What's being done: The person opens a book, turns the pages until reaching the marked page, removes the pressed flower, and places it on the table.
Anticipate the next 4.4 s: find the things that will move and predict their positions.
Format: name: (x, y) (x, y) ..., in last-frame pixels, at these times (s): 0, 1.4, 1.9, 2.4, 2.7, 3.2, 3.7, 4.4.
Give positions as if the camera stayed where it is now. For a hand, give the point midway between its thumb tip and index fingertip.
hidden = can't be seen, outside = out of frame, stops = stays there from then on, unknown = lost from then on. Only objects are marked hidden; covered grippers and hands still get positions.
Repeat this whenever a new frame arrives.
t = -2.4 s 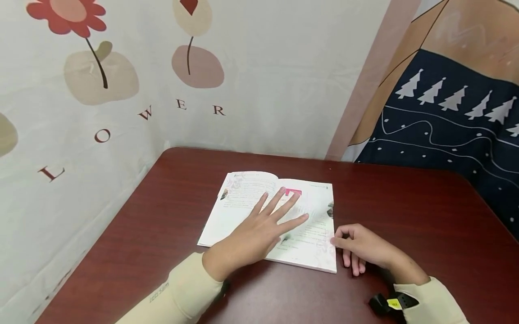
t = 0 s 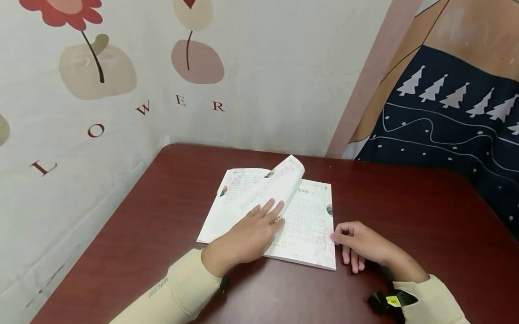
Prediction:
left hand: (271, 228) (267, 235) (280, 242) unknown

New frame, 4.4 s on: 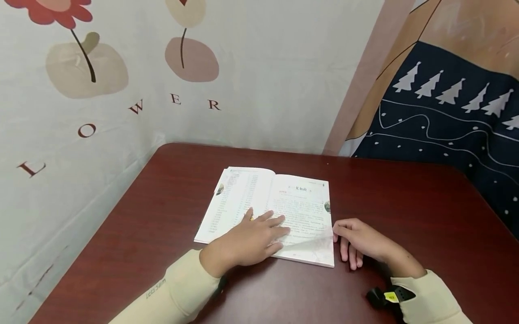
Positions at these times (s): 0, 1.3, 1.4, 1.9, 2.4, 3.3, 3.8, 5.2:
left hand: (278, 237) (264, 245) (262, 245) (263, 242) (276, 226) (276, 226) (279, 230) (270, 225)

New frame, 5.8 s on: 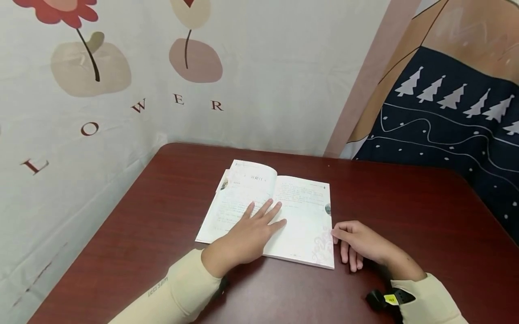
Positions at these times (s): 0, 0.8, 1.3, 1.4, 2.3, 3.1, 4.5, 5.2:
left hand: (265, 230) (266, 231) (275, 234) (277, 236) (279, 240) (280, 235) (282, 229) (285, 224)

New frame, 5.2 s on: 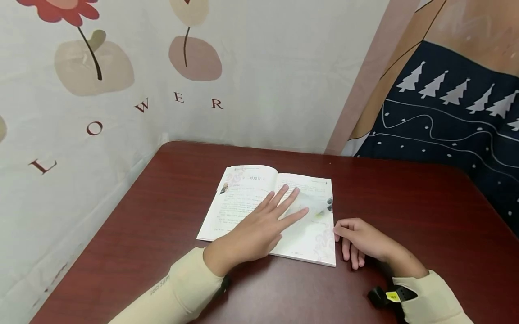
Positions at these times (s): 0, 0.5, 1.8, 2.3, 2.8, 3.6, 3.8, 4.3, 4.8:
left hand: (285, 221) (282, 228) (272, 230) (269, 228) (269, 226) (278, 235) (281, 239) stops

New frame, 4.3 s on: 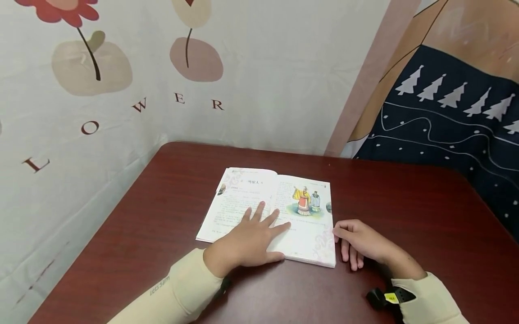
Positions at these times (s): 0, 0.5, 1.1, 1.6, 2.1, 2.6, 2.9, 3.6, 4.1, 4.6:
left hand: (281, 240) (281, 239) (281, 236) (281, 235) (280, 235) (283, 226) (286, 222) (276, 231) (273, 233) (279, 232)

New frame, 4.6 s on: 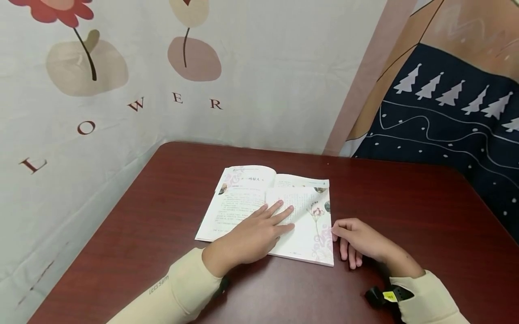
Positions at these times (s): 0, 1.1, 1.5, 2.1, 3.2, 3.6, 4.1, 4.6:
left hand: (278, 231) (276, 230) (276, 230) (275, 230) (273, 225) (270, 222) (268, 219) (263, 218)

